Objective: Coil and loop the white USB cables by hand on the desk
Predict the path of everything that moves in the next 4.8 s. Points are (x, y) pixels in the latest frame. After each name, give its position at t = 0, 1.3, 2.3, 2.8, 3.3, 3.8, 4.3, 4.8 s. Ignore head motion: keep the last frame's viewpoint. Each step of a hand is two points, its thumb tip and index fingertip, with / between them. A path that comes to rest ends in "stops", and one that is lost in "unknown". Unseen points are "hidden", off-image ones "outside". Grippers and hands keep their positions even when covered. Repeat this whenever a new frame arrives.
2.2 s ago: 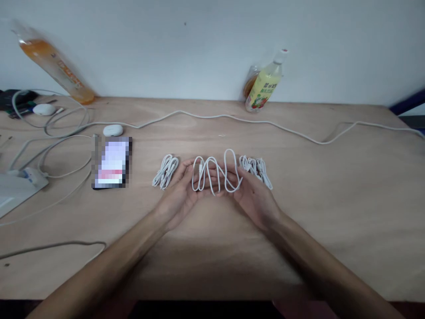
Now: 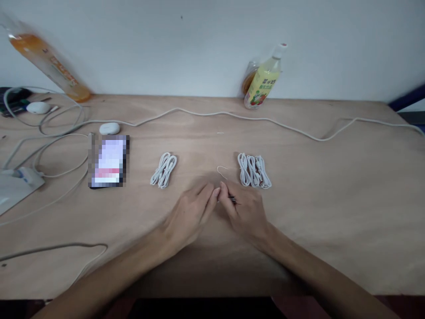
white USB cable: (218, 198) (216, 208) (220, 204) (218, 210) (212, 211) (217, 208) (218, 206) (218, 203)
left hand: (216, 190)/(213, 206) (218, 191)/(213, 214) (219, 195)/(220, 210) (222, 192)/(217, 220) (229, 196)/(207, 215) (220, 191)/(216, 217) (222, 191)/(221, 219) (220, 183)/(222, 213)
right hand: (221, 185)/(221, 205) (220, 191)/(218, 212) (226, 186)/(227, 210) (223, 189)/(222, 211) (217, 195)/(221, 215) (224, 188)/(222, 210) (224, 187)/(225, 210) (227, 182)/(229, 208)

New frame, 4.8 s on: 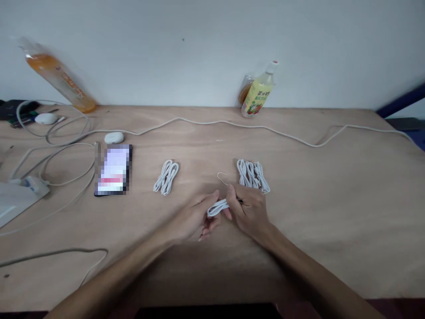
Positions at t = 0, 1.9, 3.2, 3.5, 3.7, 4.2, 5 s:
white USB cable: (220, 207) (226, 207) (224, 202) (229, 209) stops

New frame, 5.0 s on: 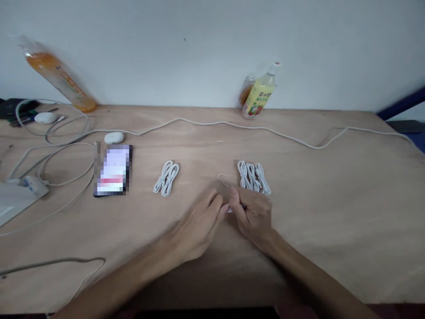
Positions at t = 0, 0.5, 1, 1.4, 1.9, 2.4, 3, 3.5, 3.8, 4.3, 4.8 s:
white USB cable: (230, 210) (228, 207) (231, 205) (229, 208) (228, 206) (228, 210) (229, 208) (228, 205) (231, 215) (232, 220) (233, 220)
right hand: (234, 189)/(236, 213) (232, 189)/(234, 212) (229, 190)/(226, 205) (233, 189)/(237, 212) (230, 189)/(234, 213) (232, 191)/(238, 216) (230, 188)/(238, 212) (231, 189)/(237, 212) (230, 193)/(237, 218) (234, 198)/(241, 225) (235, 198)/(243, 225)

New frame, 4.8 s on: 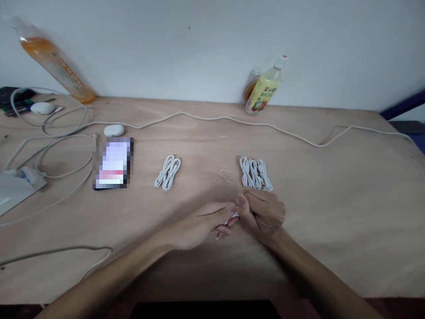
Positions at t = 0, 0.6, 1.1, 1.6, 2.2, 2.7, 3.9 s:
white USB cable: (235, 215) (236, 217) (232, 211) (226, 216) (231, 211) (204, 171) (219, 181)
white twist tie: (224, 175) (224, 175) (224, 175) (224, 175) (224, 175) (224, 175) (215, 179)
left hand: (241, 205)/(231, 226) (248, 208)/(233, 226) (239, 200)/(235, 221) (243, 202)/(234, 221) (244, 201)/(224, 216) (213, 166)/(202, 188) (216, 187)/(214, 199)
right hand: (238, 193)/(245, 221) (238, 196)/(246, 223) (232, 189)/(241, 215) (232, 190)/(239, 216) (232, 190)/(241, 215) (230, 177)/(231, 178) (225, 186)/(221, 188)

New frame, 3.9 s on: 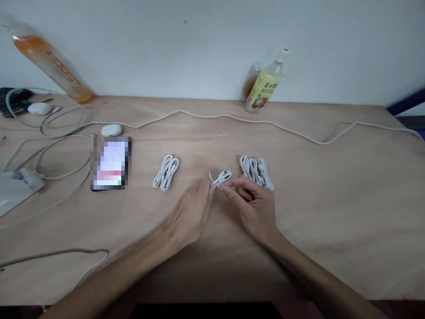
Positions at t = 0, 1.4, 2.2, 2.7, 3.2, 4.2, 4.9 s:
white twist tie: (214, 180) (214, 189) (219, 190) hidden hidden hidden (222, 188)
left hand: (214, 188)/(213, 199) (219, 172)/(201, 201) (219, 174)/(204, 204) (220, 173)/(208, 204) (224, 177)/(210, 203) (221, 185)/(221, 193) (220, 183)/(216, 188)

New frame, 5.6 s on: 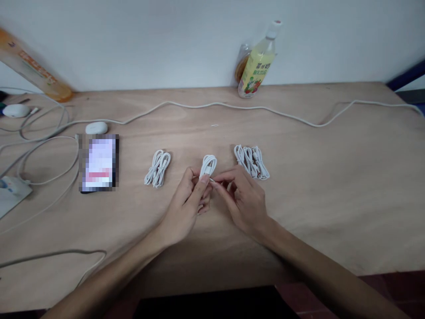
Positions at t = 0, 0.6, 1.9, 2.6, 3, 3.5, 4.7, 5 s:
left hand: (216, 172)/(208, 184) (207, 178)/(204, 183) (208, 179)/(206, 183) (214, 173)/(204, 185) (218, 174)/(207, 188) (212, 180)/(207, 189) (210, 173)/(203, 184) (208, 176)/(203, 186)

